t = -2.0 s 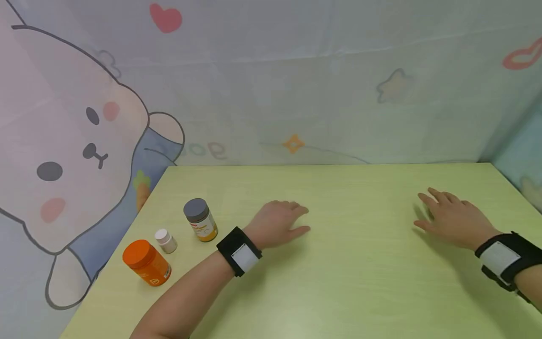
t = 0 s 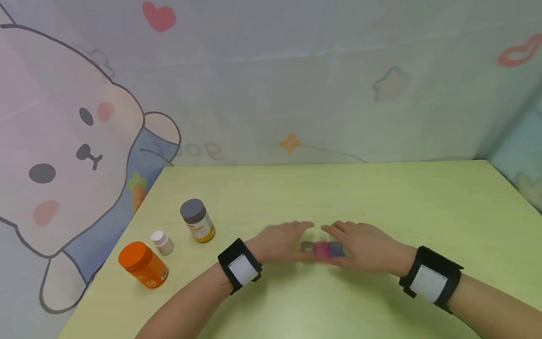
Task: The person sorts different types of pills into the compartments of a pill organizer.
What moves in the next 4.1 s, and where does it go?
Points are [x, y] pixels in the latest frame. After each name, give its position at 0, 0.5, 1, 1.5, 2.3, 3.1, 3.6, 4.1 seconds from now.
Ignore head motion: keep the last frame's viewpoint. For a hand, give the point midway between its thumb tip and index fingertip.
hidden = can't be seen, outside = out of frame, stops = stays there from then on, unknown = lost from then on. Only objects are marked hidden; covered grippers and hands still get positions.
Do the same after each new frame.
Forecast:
left hand: [319, 234] [322, 248] [321, 249] [322, 249] [321, 250] [321, 249] [312, 227] [210, 192]
right hand: [329, 240] [334, 246] [334, 245] [339, 240] [340, 238] [332, 222] [347, 223] [359, 228]

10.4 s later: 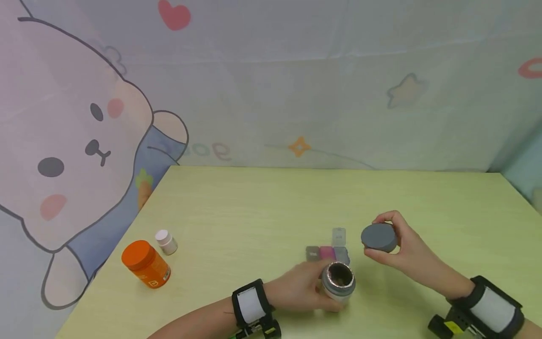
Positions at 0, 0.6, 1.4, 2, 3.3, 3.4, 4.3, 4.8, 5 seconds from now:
gray pill bottle with white and yellow label: [338, 285] [339, 286] [337, 289] [337, 289] [364, 247] [363, 247] [358, 248] stops
gray bottle cap with orange inside: [379, 237] [402, 252] [401, 267] stops
left hand: [346, 282] [347, 282] [329, 273] [330, 248] stops
right hand: [369, 233] [395, 250] [370, 253] [335, 274] [357, 240] stops

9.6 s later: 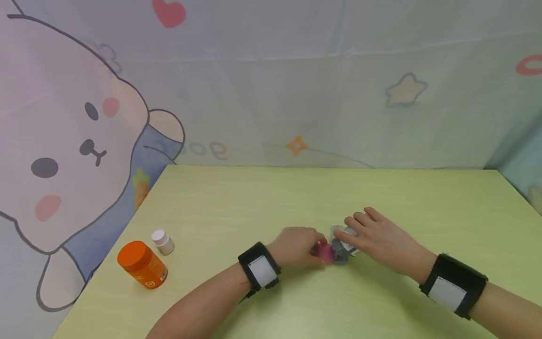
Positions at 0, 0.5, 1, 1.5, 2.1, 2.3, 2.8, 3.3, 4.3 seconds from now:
gray pill bottle with white and yellow label: [348, 244] [352, 244] [364, 240] [342, 284] [338, 288] [338, 288] [339, 285] [339, 285] [339, 289]
gray bottle cap with orange inside: [401, 261] [401, 261] [401, 261] [401, 261] [401, 261] [401, 261] [398, 260] [378, 245] [345, 272]
left hand: [328, 249] [328, 248] [328, 249] [327, 248] [332, 234] [342, 254] [346, 277] stops
right hand: [352, 231] [353, 236] [358, 237] [338, 272] [360, 262] [380, 251] [389, 256] [367, 239] [349, 267]

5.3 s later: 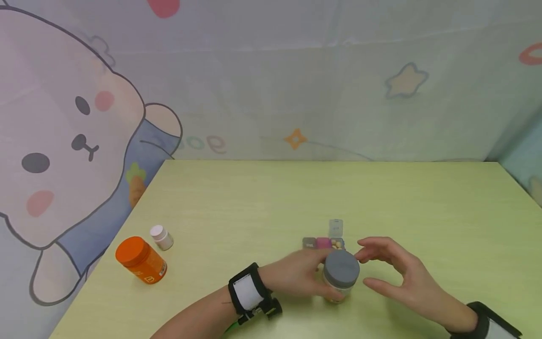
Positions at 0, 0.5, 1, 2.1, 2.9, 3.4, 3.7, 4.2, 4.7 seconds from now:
gray pill bottle with white and yellow label: [339, 283] [339, 283] [339, 284] [339, 284] [340, 286] [373, 264] [404, 239] [424, 213] [422, 214]
gray bottle cap with orange inside: [342, 267] [342, 268] [342, 268] [342, 269] [343, 271] [383, 249] [415, 223] [436, 196] [438, 195]
left hand: [347, 271] [346, 273] [347, 271] [347, 273] [346, 272] [324, 257] [322, 255] [323, 254] [322, 239]
right hand: [363, 253] [334, 250] [352, 258] [334, 254] [340, 260] [371, 240] [401, 216] [424, 191] [380, 198]

